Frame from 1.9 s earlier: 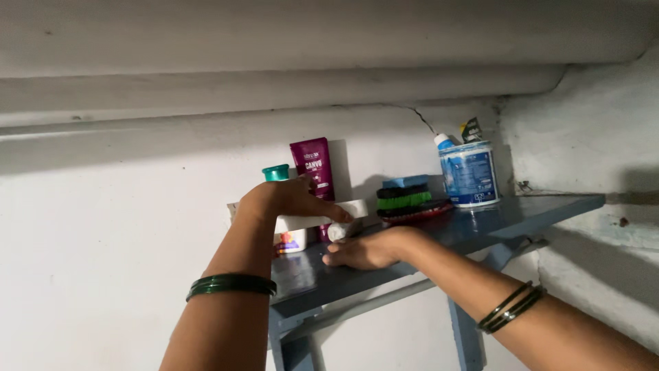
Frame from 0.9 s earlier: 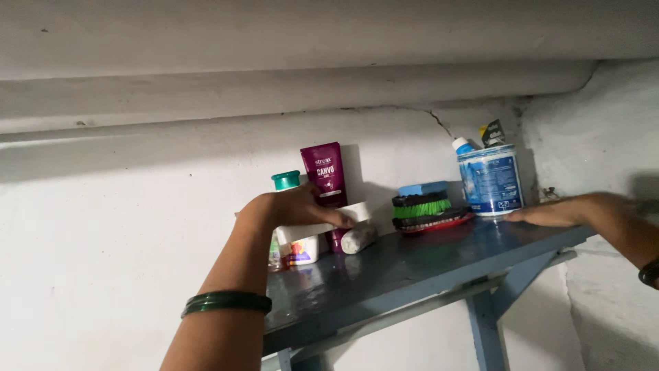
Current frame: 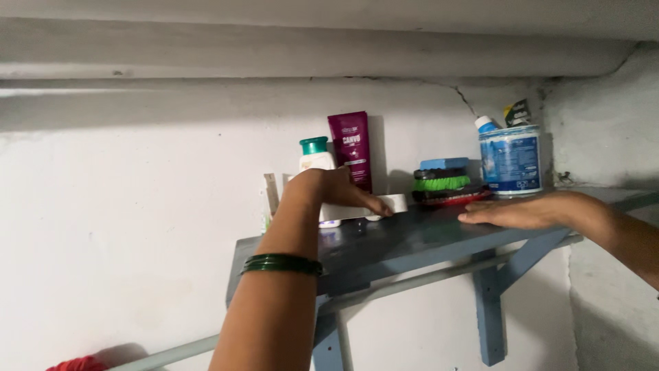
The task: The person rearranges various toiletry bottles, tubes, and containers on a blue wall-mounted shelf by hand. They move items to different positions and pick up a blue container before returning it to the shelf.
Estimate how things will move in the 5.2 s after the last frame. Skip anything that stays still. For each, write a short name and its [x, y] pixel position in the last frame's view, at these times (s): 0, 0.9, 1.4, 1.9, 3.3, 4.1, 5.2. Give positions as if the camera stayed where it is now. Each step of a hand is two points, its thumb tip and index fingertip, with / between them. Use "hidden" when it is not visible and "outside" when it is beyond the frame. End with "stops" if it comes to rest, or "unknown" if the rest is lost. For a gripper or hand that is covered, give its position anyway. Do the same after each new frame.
white soap dish: [358, 208] [350, 203] [344, 194] [336, 186] [278, 189] [286, 196] [356, 212]
left hand: [385, 218]/[357, 180] [375, 214]/[346, 196] [367, 205]/[336, 184] [361, 195]/[324, 172] [305, 195]/[257, 161] [313, 202]/[269, 170] [384, 224]/[362, 199]
right hand: [467, 218]/[473, 210] [393, 249]/[379, 245] [356, 253]/[341, 242] [295, 277]/[293, 254] [209, 347]/[238, 354] [235, 352]/[228, 347] [403, 187]/[374, 180]

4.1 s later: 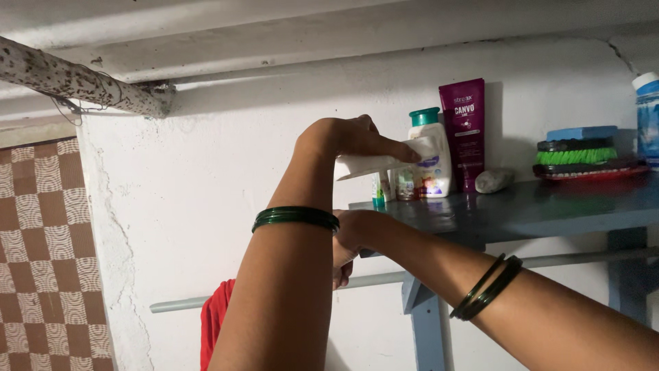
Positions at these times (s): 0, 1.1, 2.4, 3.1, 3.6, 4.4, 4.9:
white soap dish: [384, 161] [455, 179] [519, 193] [516, 189] [512, 192] [520, 190] [515, 183]
grey pumice stone: [494, 180] hidden [521, 136] [514, 174] stops
left hand: [408, 165]/[369, 137] [484, 191]/[463, 168] [543, 204]/[528, 158] [538, 197]/[529, 158] [550, 176]/[521, 157] [552, 208]/[516, 180] [541, 189]/[501, 171]
right hand: [335, 286]/[330, 282] [517, 157]/[482, 150] [541, 141]/[532, 137] outside outside [622, 190]/[616, 187] outside

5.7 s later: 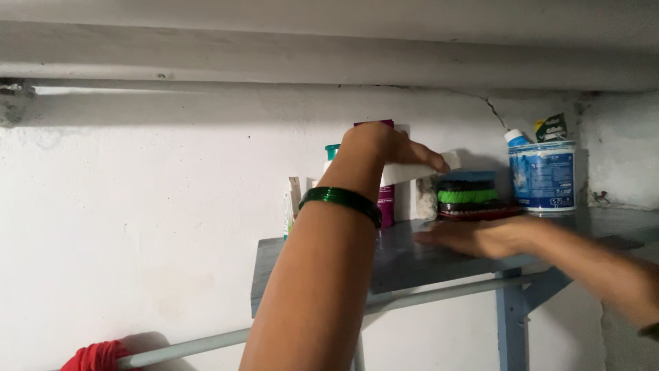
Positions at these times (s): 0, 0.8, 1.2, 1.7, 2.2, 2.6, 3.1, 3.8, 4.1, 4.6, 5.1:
white soap dish: [412, 169] [418, 184] [401, 175] [393, 167] [373, 174] [360, 180] [359, 180] [433, 223] [454, 231] [504, 228] [487, 230]
left hand: [444, 181]/[417, 156] [449, 195]/[436, 172] [437, 185]/[409, 157] [437, 178]/[415, 153] [421, 188]/[406, 169] [401, 196]/[386, 174] [401, 192]/[390, 175] [467, 231]/[433, 202] [459, 234]/[414, 216] [482, 236]/[466, 203] [473, 237]/[449, 226]
right hand: [421, 237]/[434, 253] [259, 268]/[262, 265] [250, 283]/[253, 280] [243, 305]/[243, 304] [197, 331]/[197, 333] [186, 345]/[183, 349] [171, 349]/[168, 355] [481, 193]/[473, 182] [494, 213]/[486, 196] [550, 221]/[543, 199] [531, 217]/[524, 197]

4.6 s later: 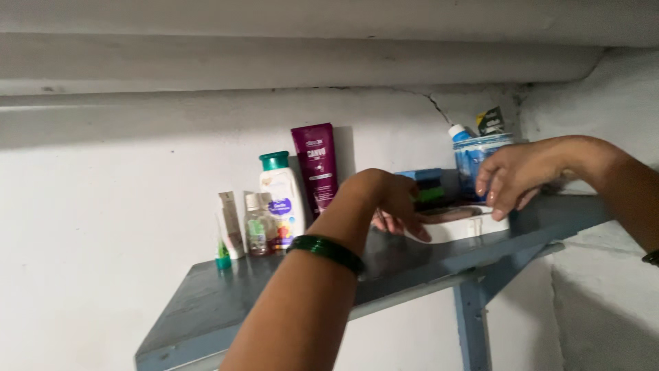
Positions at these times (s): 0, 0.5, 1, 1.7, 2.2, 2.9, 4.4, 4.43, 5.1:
white soap dish: [456, 225] [440, 227] [373, 229] [357, 226] [357, 226] [357, 226] hidden hidden hidden
small tube with green cap: [221, 248] [221, 248] [221, 248] [221, 248] [216, 249] [203, 237] [201, 242] [201, 242] hidden
small clear bottle with white cap: [257, 225] [257, 225] [257, 225] [257, 225] [241, 228] [225, 232] [236, 230] [236, 230] hidden
left hand: [424, 241]/[411, 204] [416, 242]/[394, 231] [342, 238]/[343, 217] [222, 219]/[215, 215] [241, 246]/[218, 252] [220, 248]/[203, 243] [136, 255]/[119, 265] [131, 256]/[112, 265] unknown
right hand: [490, 219]/[484, 196] [471, 217]/[465, 195] [390, 227]/[394, 211] [282, 195]/[285, 188] [261, 222]/[273, 222] [251, 235]/[266, 232] [167, 192]/[190, 184] [145, 199]/[168, 192] outside

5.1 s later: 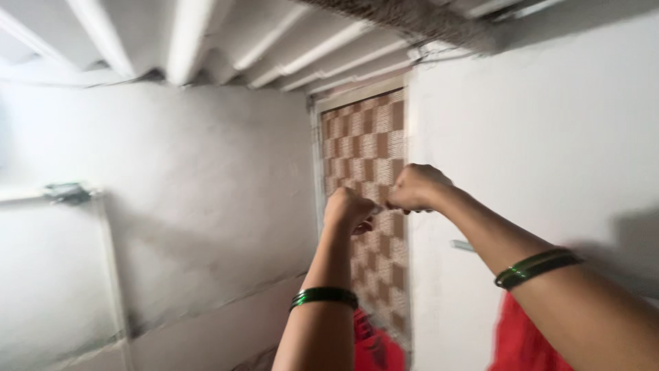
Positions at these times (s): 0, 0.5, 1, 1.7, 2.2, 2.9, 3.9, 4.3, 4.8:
green-label bottle with black cap: hidden outside outside outside outside outside outside outside [148, 277]
left hand: [381, 210]/[372, 216] [219, 270]/[208, 274] [31, 319]/[30, 318] outside outside outside outside [13, 299]/outside [155, 264]/[143, 264]
right hand: [394, 206]/[411, 211] [229, 270]/[240, 268] [53, 316]/[59, 309] [13, 301]/[13, 302] outside outside outside outside [137, 259]/[152, 248]

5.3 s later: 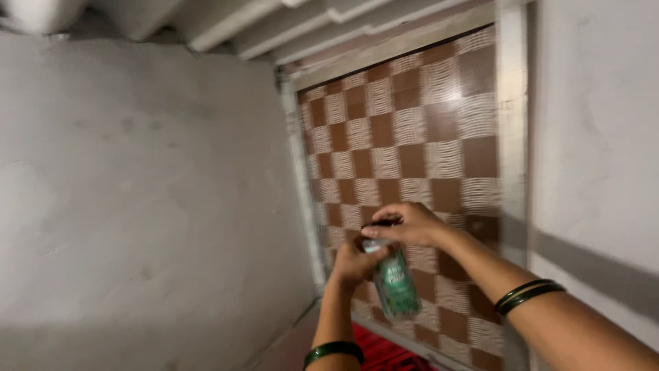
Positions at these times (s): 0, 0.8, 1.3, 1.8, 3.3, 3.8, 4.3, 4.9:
green-label bottle with black cap: [391, 273] outside hidden hidden hidden hidden hidden hidden
left hand: [394, 247]/[378, 240] outside unknown
right hand: [370, 240]/[377, 221] outside unknown

